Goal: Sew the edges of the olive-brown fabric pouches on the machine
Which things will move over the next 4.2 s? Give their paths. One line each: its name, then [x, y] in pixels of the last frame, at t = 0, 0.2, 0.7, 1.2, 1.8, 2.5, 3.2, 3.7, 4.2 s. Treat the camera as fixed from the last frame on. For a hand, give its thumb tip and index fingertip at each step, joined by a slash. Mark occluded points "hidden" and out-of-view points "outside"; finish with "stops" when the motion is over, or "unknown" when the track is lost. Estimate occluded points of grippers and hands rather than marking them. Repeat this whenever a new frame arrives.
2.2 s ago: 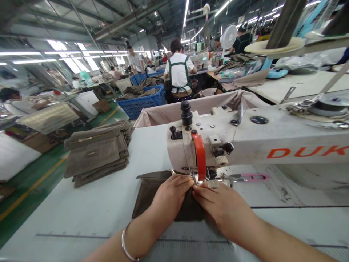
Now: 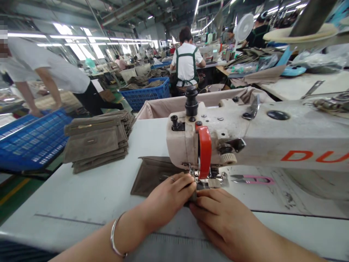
olive-brown fabric pouch: [165, 180] [165, 179] [166, 179] [165, 179] [165, 178] [166, 162] [159, 172] [167, 216] [168, 215]
left hand: [190, 198]/[199, 188] [190, 198]/[198, 191] [190, 204]/[197, 202] [193, 206]/[200, 204] [192, 205]/[198, 204] [189, 180]/[194, 181] [189, 178]/[193, 178] [181, 196]/[191, 183] [160, 195]/[162, 192]
right hand: [199, 220]/[188, 213] [202, 217]/[191, 211] [212, 213]/[202, 212] [209, 214]/[198, 212] [212, 213]/[198, 208] [205, 198]/[195, 185] [206, 199]/[196, 187] [209, 203]/[194, 193] [202, 208]/[195, 202]

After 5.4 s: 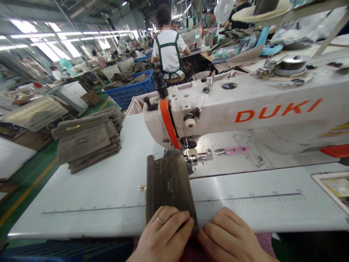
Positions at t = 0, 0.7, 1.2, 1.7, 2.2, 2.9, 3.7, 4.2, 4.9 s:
olive-brown fabric pouch: [171, 191] [169, 191] [167, 180] [165, 165] [163, 154] [159, 141] [152, 170] [164, 180] [160, 172]
left hand: [187, 229]/[195, 223] [189, 221]/[194, 211] [187, 201]/[193, 186] [181, 193]/[189, 191] [181, 172]/[186, 171] [180, 155]/[182, 156] [172, 170]/[178, 162] [188, 203]/[188, 169] [184, 188]/[188, 175]
right hand: [207, 235]/[198, 239] [204, 230]/[195, 232] unknown

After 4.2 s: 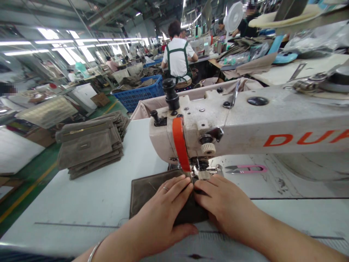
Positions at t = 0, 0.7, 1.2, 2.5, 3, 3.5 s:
olive-brown fabric pouch: [166, 198] [162, 188] [161, 174] [160, 169] [159, 166] [160, 165]
left hand: [194, 230]/[195, 187] [190, 211]/[194, 194] [187, 190]/[191, 177] [188, 186]/[192, 183] [189, 176]/[191, 176] [187, 174]/[189, 175]
right hand: [201, 202]/[197, 202] [207, 196]/[191, 188] [206, 189]/[190, 175] [199, 187]/[192, 185] [199, 179]/[192, 179] [199, 177]/[192, 176]

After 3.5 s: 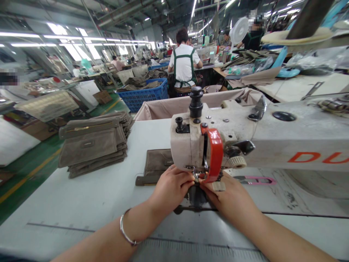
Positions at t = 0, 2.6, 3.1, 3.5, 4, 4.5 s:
olive-brown fabric pouch: [89, 143] [89, 143] [93, 143] [115, 206] [136, 216] [165, 250]

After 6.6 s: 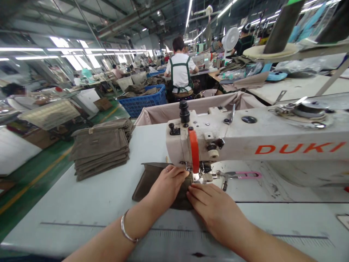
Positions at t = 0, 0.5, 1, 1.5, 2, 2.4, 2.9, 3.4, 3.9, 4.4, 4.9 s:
olive-brown fabric pouch: [164, 186] [163, 187] [163, 187] [163, 189] [163, 190] [165, 190] [164, 189] [164, 186] [165, 178] [165, 178] [164, 166]
left hand: [183, 180]/[191, 175] [183, 180]/[191, 173] [182, 179]/[191, 174] [182, 184]/[191, 178] [183, 184]/[191, 176] [191, 213]/[195, 191] [185, 204]/[195, 194] [191, 203]/[199, 197] [188, 196]/[196, 192] [188, 199]/[196, 197] [185, 182]/[192, 183]
right hand: [196, 207]/[186, 195] [196, 202]/[187, 194] [195, 208]/[186, 198] [196, 209]/[186, 198] [196, 208]/[188, 198] [228, 205]/[204, 195] [206, 196]/[206, 197] [203, 220]/[194, 217] [205, 215]/[195, 213] [206, 207]/[192, 200] [202, 196]/[193, 185]

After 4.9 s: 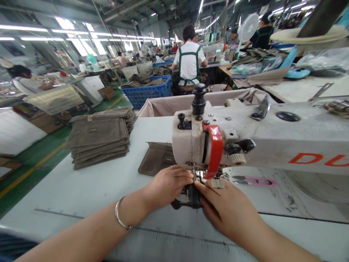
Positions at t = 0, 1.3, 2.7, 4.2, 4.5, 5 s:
olive-brown fabric pouch: [165, 162] [179, 217] [175, 214] [175, 199] [175, 185] [174, 169]
left hand: [188, 182]/[195, 184] [189, 194]/[200, 188] outside [194, 258]/outside [189, 229]/[200, 231] [190, 200]/[198, 200]
right hand: [205, 199]/[196, 186] [210, 204]/[194, 194] outside [211, 259]/[199, 257] [208, 238]/[196, 233] [202, 213]/[194, 205]

